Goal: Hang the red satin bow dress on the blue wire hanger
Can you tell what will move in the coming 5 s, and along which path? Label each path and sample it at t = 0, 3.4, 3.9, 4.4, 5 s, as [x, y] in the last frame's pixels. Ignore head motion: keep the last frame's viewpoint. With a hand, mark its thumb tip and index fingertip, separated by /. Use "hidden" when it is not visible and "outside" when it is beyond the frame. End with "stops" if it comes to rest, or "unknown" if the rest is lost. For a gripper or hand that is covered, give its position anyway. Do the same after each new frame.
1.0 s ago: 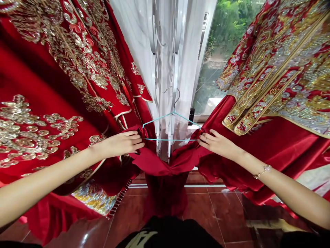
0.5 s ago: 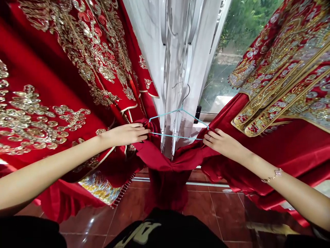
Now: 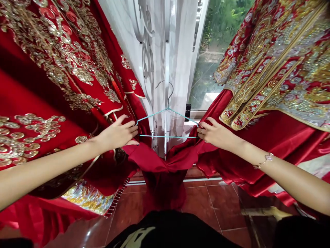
red satin bow dress: [165, 169] [161, 189] [170, 187] [168, 182] [165, 181]
left hand: [139, 141]/[134, 134] [109, 175]/[109, 179] unknown
right hand: [201, 134]/[200, 135] [218, 167]/[218, 166] [223, 155]/[240, 146] [207, 133]/[225, 110] [209, 126]/[221, 110]

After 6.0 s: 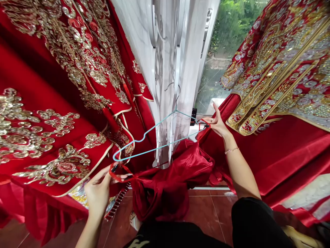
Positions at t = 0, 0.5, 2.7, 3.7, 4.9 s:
red satin bow dress: [168, 185] [160, 194] [167, 183] [172, 181] [169, 178]
left hand: [113, 167]/[115, 164] [113, 165]/[113, 163] [114, 168]/[112, 165] [119, 157]/[113, 154] [141, 127]/[141, 110]
right hand: [206, 125]/[209, 105] [194, 138]/[193, 133] [214, 154]/[221, 154] [209, 126]/[221, 102] [203, 140]/[201, 133]

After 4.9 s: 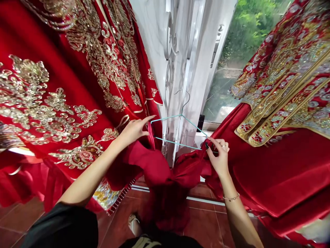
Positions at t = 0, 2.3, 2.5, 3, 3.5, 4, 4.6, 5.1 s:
red satin bow dress: [170, 179] [171, 180] [174, 182] [173, 181] [172, 181] [172, 181] [167, 181] [169, 187]
blue wire hanger: [179, 129] hidden [181, 130] [180, 128] [183, 127] [182, 124] [179, 121] [179, 130]
right hand: [207, 146]/[206, 139] [218, 145]/[221, 150] [222, 147]/[224, 151] [221, 148]/[223, 153] [221, 148]/[224, 154] [228, 144]/[228, 151] [198, 128]/[206, 135] [203, 128]/[214, 138]

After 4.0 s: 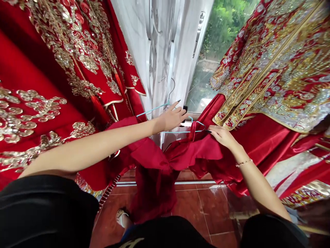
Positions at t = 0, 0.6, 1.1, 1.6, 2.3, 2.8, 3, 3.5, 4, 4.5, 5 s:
red satin bow dress: [161, 169] [156, 169] [158, 174] [157, 164] [157, 160] [156, 162] [157, 163] [162, 162] [162, 163] [161, 162] [159, 164]
left hand: [181, 122]/[187, 115] [178, 123]/[184, 119] [172, 150]/[183, 144] [136, 145]/[146, 135] [133, 133]/[140, 130] [143, 124]/[135, 127] [147, 119]/[147, 120] [138, 145]/[145, 140] [143, 132]/[135, 110] [137, 132]/[133, 111] [131, 130]/[130, 112]
right hand: [208, 129]/[209, 136] [184, 116]/[190, 123] [188, 116]/[197, 125] [201, 117]/[207, 104] [144, 134]/[140, 130] unknown

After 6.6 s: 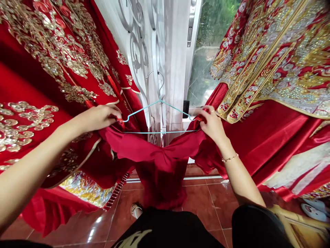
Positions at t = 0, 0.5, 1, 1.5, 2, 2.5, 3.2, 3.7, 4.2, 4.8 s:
red satin bow dress: [162, 162] [161, 161] [159, 160] [159, 179] [158, 187] [157, 185] [161, 188] [162, 191] [159, 190] [157, 167]
left hand: [120, 114]/[118, 117] [119, 115]/[120, 118] [107, 116]/[106, 121] [118, 162]/[130, 161] [121, 167]/[132, 166] [123, 163]/[126, 167] [137, 173]/[136, 170] [131, 193]/[127, 199] [120, 184]/[128, 184] [104, 129]/[109, 123]
right hand: [203, 121]/[196, 113] [203, 121]/[201, 124] [202, 119]/[207, 119] [199, 152]/[197, 153] [195, 174]/[195, 176] [190, 172]/[189, 173] [191, 177]/[190, 178] [193, 176]/[192, 179] [196, 162]/[196, 166] [208, 131]/[210, 119]

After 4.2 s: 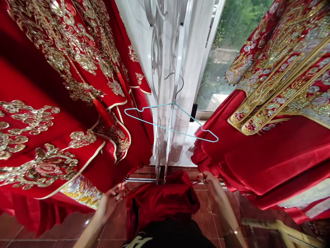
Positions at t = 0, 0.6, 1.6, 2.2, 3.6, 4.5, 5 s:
red satin bow dress: [162, 201] [164, 179] [164, 180] [165, 179] [165, 182] [163, 188] [166, 179]
left hand: [121, 190]/[129, 190] [110, 132]/[116, 126] [112, 128]/[113, 120] [110, 131]/[112, 122] [116, 132]/[117, 128] [128, 125]/[136, 121] [146, 188]/[145, 194]
right hand: [204, 173]/[203, 177] [222, 143]/[224, 130] [227, 144]/[230, 135] [228, 142]/[229, 135] [204, 128]/[202, 121] [204, 134]/[205, 138] [199, 153]/[199, 149]

